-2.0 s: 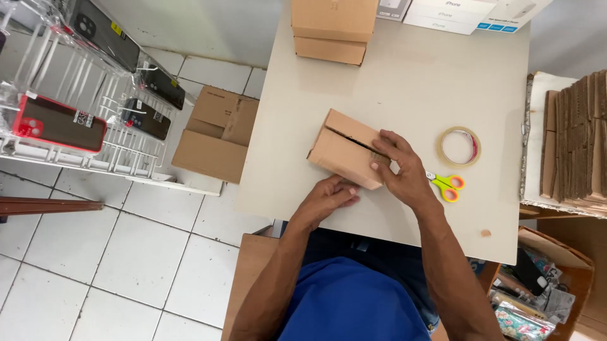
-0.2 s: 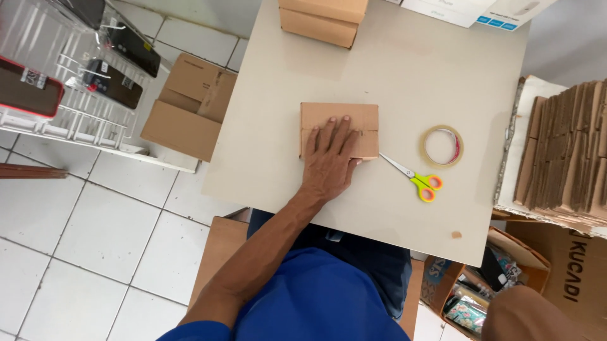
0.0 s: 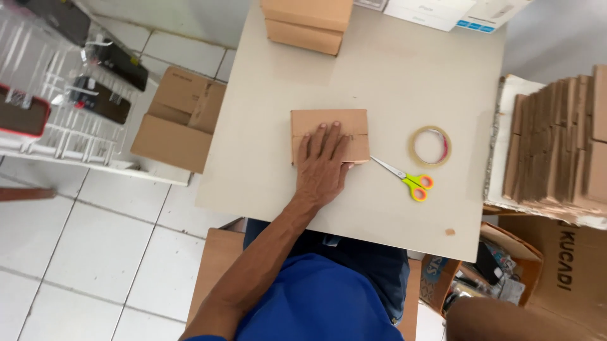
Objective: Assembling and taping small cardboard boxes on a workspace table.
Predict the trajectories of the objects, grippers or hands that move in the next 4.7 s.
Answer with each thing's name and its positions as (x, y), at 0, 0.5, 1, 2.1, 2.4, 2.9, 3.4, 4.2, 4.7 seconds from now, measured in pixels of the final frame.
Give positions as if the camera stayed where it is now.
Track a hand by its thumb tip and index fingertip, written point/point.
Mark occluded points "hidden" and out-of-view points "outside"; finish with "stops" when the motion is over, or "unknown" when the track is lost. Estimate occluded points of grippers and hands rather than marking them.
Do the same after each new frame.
roll of clear tape: (430, 146) (433, 144) (423, 151) (409, 192) (400, 200) (395, 220) (409, 245) (375, 248) (375, 226)
left hand: (351, 163)/(346, 137) (352, 162)/(349, 136) (356, 163)/(352, 136) (408, 208)/(421, 206) (402, 200)/(410, 199) (396, 210)/(401, 213) (401, 220)/(407, 231) (393, 244)/(404, 190) (381, 262)/(399, 203)
right hand: (436, 145)/(444, 118) (415, 158)/(424, 149) (438, 161)/(433, 154) (407, 199)/(399, 191) (404, 218)/(396, 192) (416, 218)/(412, 199) (400, 258)/(410, 240) (373, 238)/(388, 217) (379, 218)/(397, 191)

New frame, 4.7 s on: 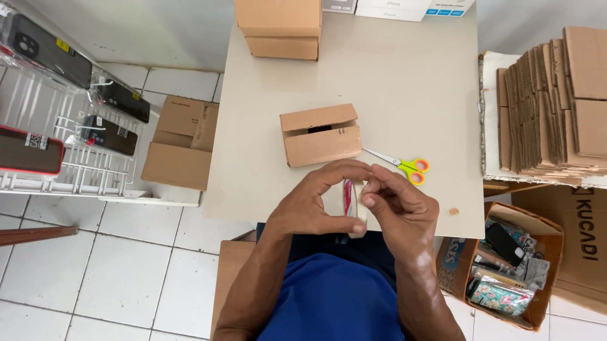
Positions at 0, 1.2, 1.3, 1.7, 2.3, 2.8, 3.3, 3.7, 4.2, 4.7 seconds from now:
roll of clear tape: (355, 204) (363, 180) (371, 169) (378, 163) (382, 172) (371, 162) (376, 169) (375, 175) (377, 171) (399, 142)
left hand: (363, 235)/(373, 178) (350, 150)/(350, 127) (343, 139)/(343, 117) (343, 138)/(345, 124) (384, 157)/(384, 150) (372, 145)/(374, 139) (374, 152)/(377, 143) (379, 158)/(381, 151) (377, 155)/(378, 143) (347, 137)/(341, 118)
right hand: (361, 197)/(374, 169) (378, 163)/(378, 162) (385, 154)/(385, 153) (390, 146)/(391, 145) (380, 145)/(379, 142) (369, 159)/(381, 132) (377, 158)/(375, 149) (381, 162)/(378, 160) (380, 159)/(376, 157) (386, 128)/(385, 129)

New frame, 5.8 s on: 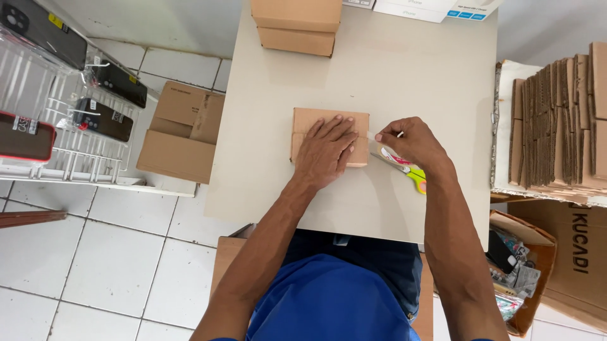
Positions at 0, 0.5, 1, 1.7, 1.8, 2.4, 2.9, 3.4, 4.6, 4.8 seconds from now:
small brown cardboard box: (330, 137) (330, 137) (330, 137) (331, 137) (331, 138) (331, 137) (336, 152) (341, 161) (347, 182) (346, 182)
roll of clear tape: (394, 154) (390, 153) (392, 152) (394, 155) (394, 156) (395, 155) (394, 153) (403, 150) (391, 130) (386, 116)
left hand: (352, 147)/(356, 135) (352, 147)/(360, 131) (351, 152)/(364, 139) (352, 151)/(363, 140) (352, 152)/(363, 140) (364, 142)/(361, 140) (368, 146)/(372, 131) (367, 148)/(368, 138) (370, 160)/(377, 145) (371, 159)/(377, 142)
right hand: (384, 142)/(380, 142) (375, 143)/(374, 144) (374, 141)/(375, 142) (375, 141)/(375, 142) (375, 141)/(375, 142) (376, 143)/(376, 140) (378, 143)/(377, 142) (403, 141)/(396, 134) (398, 131)/(387, 124) (404, 137)/(408, 103)

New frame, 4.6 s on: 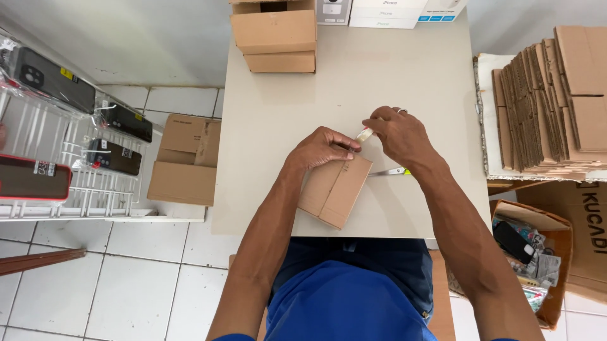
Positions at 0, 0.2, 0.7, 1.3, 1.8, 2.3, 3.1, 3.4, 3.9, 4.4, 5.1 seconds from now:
roll of clear tape: (368, 132) (360, 119) (360, 119) (360, 119) (360, 119) (360, 119) (360, 119) (360, 119) (345, 109) (340, 108) (339, 108)
yellow and orange scissors: (404, 170) (404, 170) (409, 173) (416, 178) (406, 151) (400, 145) (388, 146) (388, 147) (401, 147) (392, 147) (392, 147)
left hand: (354, 162)/(359, 147) (355, 161)/(359, 145) (355, 162)/(358, 144) (357, 159)/(358, 140) (355, 161)/(356, 141) (355, 162)/(355, 143) (355, 163)/(354, 142) (354, 163)/(354, 141) (354, 161)/(353, 134) stops
right hand: (378, 132)/(367, 127) (384, 137)/(382, 105) (427, 176)/(421, 166) (436, 186)/(431, 173) (421, 162)/(416, 148) (414, 149)/(408, 138) (404, 149)/(397, 140) (404, 150)/(398, 140) (423, 157)/(418, 156) (373, 149)/(365, 141) (354, 149)/(349, 153)

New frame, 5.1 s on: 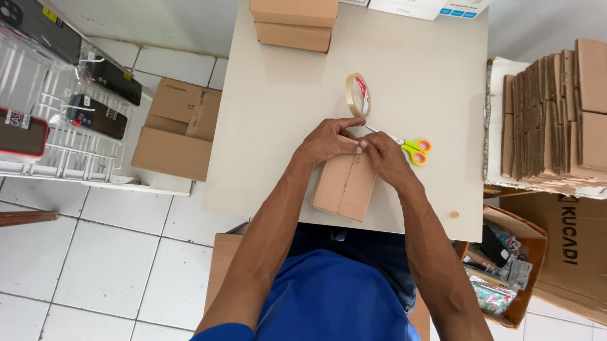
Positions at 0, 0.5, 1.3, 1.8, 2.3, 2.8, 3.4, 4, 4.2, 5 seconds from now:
small brown cardboard box: (346, 178) (347, 181) (347, 181) (347, 181) (348, 176) (349, 177) (342, 147) (345, 144) stops
roll of clear tape: (358, 96) (364, 88) (394, 172) (441, 181) (407, 195) (390, 206) (387, 209) (383, 211) (383, 213) (370, 226)
left hand: (364, 155)/(365, 122) (367, 136)/(368, 110) (364, 174)/(378, 161) (335, 176)/(341, 169) (333, 196)/(336, 190) (344, 215)/(352, 202) (353, 185)/(351, 171) (356, 186)/(361, 170) (374, 209)/(370, 188) (372, 208)/(375, 209)
right hand: (364, 141)/(358, 145) (387, 138)/(392, 116) (425, 172)/(411, 160) (466, 199)/(468, 181) (421, 218)/(424, 196) (406, 227)/(408, 206) (406, 229)/(406, 208) (399, 229)/(398, 211) (395, 233)/(393, 215) (371, 228)/(377, 202)

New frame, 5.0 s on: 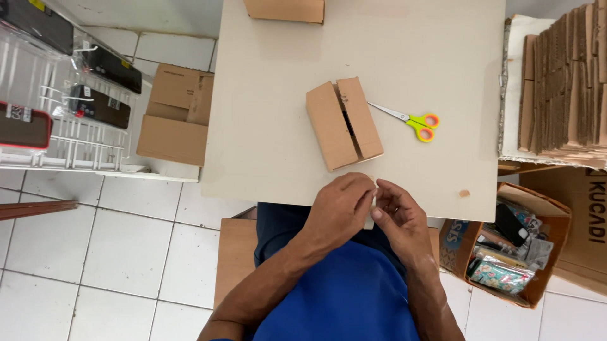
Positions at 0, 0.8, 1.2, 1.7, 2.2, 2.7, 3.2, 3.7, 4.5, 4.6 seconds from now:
small brown cardboard box: (344, 123) (344, 123) (344, 123) (342, 121) (347, 123) (347, 122) (348, 124) (349, 125) (313, 157) (312, 156)
roll of clear tape: (371, 208) (378, 206) (384, 209) (371, 184) (374, 187) (375, 189) (370, 187) (373, 187) (381, 162) (383, 157)
left hand: (372, 189)/(376, 190) (376, 192)/(375, 199) (358, 181)/(369, 169) (350, 148)/(358, 142) (359, 149)/(370, 141) (366, 154)/(370, 143) (365, 150)/(372, 147) (370, 156)/(376, 146) (353, 154)/(354, 131) (352, 156)/(354, 138)
right hand: (373, 210)/(380, 182) (377, 198)/(375, 189) (388, 195)/(386, 196) (370, 163)/(370, 165) (373, 159)/(374, 165) (376, 158)/(376, 164) (384, 156)/(375, 165) (380, 172)/(383, 165) (395, 159)/(388, 141) (396, 151)/(386, 138)

